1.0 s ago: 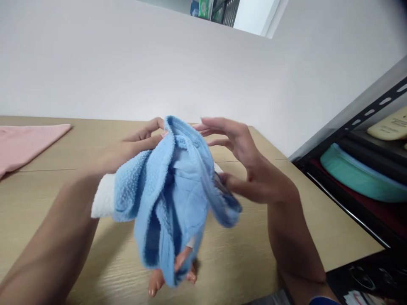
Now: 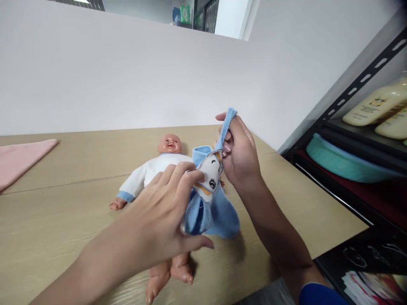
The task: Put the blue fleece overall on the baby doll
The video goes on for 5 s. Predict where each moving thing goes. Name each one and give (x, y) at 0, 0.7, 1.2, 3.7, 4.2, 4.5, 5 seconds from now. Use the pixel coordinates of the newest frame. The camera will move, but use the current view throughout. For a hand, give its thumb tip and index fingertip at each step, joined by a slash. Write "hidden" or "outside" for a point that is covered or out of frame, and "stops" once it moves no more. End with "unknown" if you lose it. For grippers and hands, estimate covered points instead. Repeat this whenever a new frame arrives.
blue fleece overall: (210, 197) (208, 200) (201, 189) (168, 187) (180, 165) (178, 171) (184, 168)
left hand: (210, 233)/(204, 184) (190, 178)/(193, 179) (189, 170)/(185, 160) (133, 211)/(133, 215) unknown
right hand: (225, 111)/(216, 120) (246, 102)/(242, 128) (253, 116)/(250, 128) (169, 155)/(165, 146) (184, 139)/(174, 123) (178, 144)/(167, 141) (169, 168)/(162, 149)

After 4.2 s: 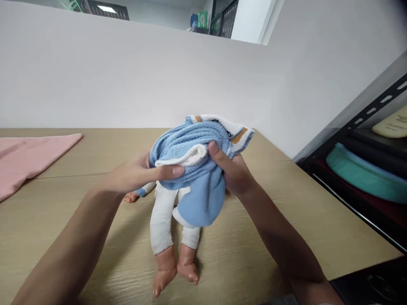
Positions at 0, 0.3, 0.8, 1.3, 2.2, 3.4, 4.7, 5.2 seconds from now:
blue fleece overall: (196, 165) (193, 171) (198, 168) (198, 171) outside (182, 263) (193, 269) (188, 261)
right hand: (204, 140)/(192, 125) (196, 145)/(184, 141) (186, 166)/(180, 149) (191, 169)/(184, 155) unknown

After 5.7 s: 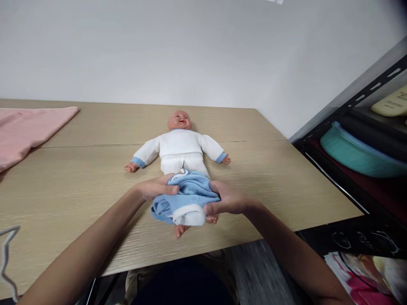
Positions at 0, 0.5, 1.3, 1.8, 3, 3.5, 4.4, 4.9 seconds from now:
blue fleece overall: (184, 200) (188, 196) (204, 202) (210, 206) (201, 198) (198, 192) (190, 192) (187, 185)
left hand: (180, 192)/(198, 187) (191, 198)/(194, 194) (199, 202)/(204, 196) (196, 208)/(201, 196) (198, 203)/(198, 193) (198, 203)/(197, 193) (167, 208)/(166, 204) (163, 172)/(158, 173)
right hand: (199, 211)/(195, 205) (199, 196)/(193, 186) (213, 212)/(213, 202) (218, 210)/(217, 204) (211, 208)/(213, 189) (211, 196)/(211, 190) (200, 169)/(201, 169) (199, 164)/(204, 166)

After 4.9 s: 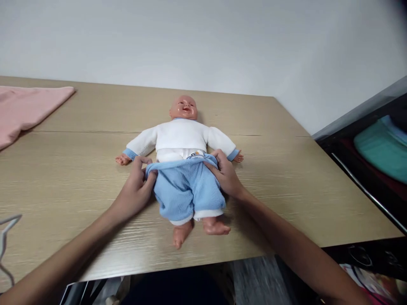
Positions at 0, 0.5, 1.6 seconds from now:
blue fleece overall: (187, 185) (185, 181) (189, 172)
left hand: (160, 167)/(155, 168) (167, 154)/(163, 155) (170, 140)/(165, 145)
right hand: (203, 161)/(209, 163) (200, 160)/(206, 154) (199, 140)/(202, 141)

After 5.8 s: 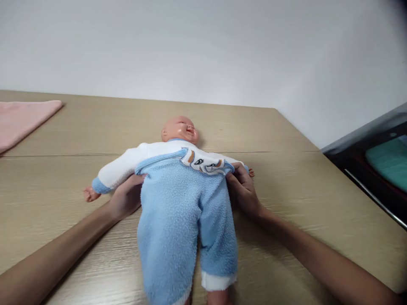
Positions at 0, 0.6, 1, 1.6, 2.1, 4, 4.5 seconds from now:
blue fleece overall: (186, 212) (189, 207) (188, 207) (180, 205) (164, 205) (183, 207) (181, 209)
right hand: (227, 171)/(225, 173) (224, 170)/(225, 167) (220, 154)/(219, 151) (143, 155)/(131, 148) (152, 145)/(137, 143) (152, 142)/(155, 152) (151, 141)/(161, 147)

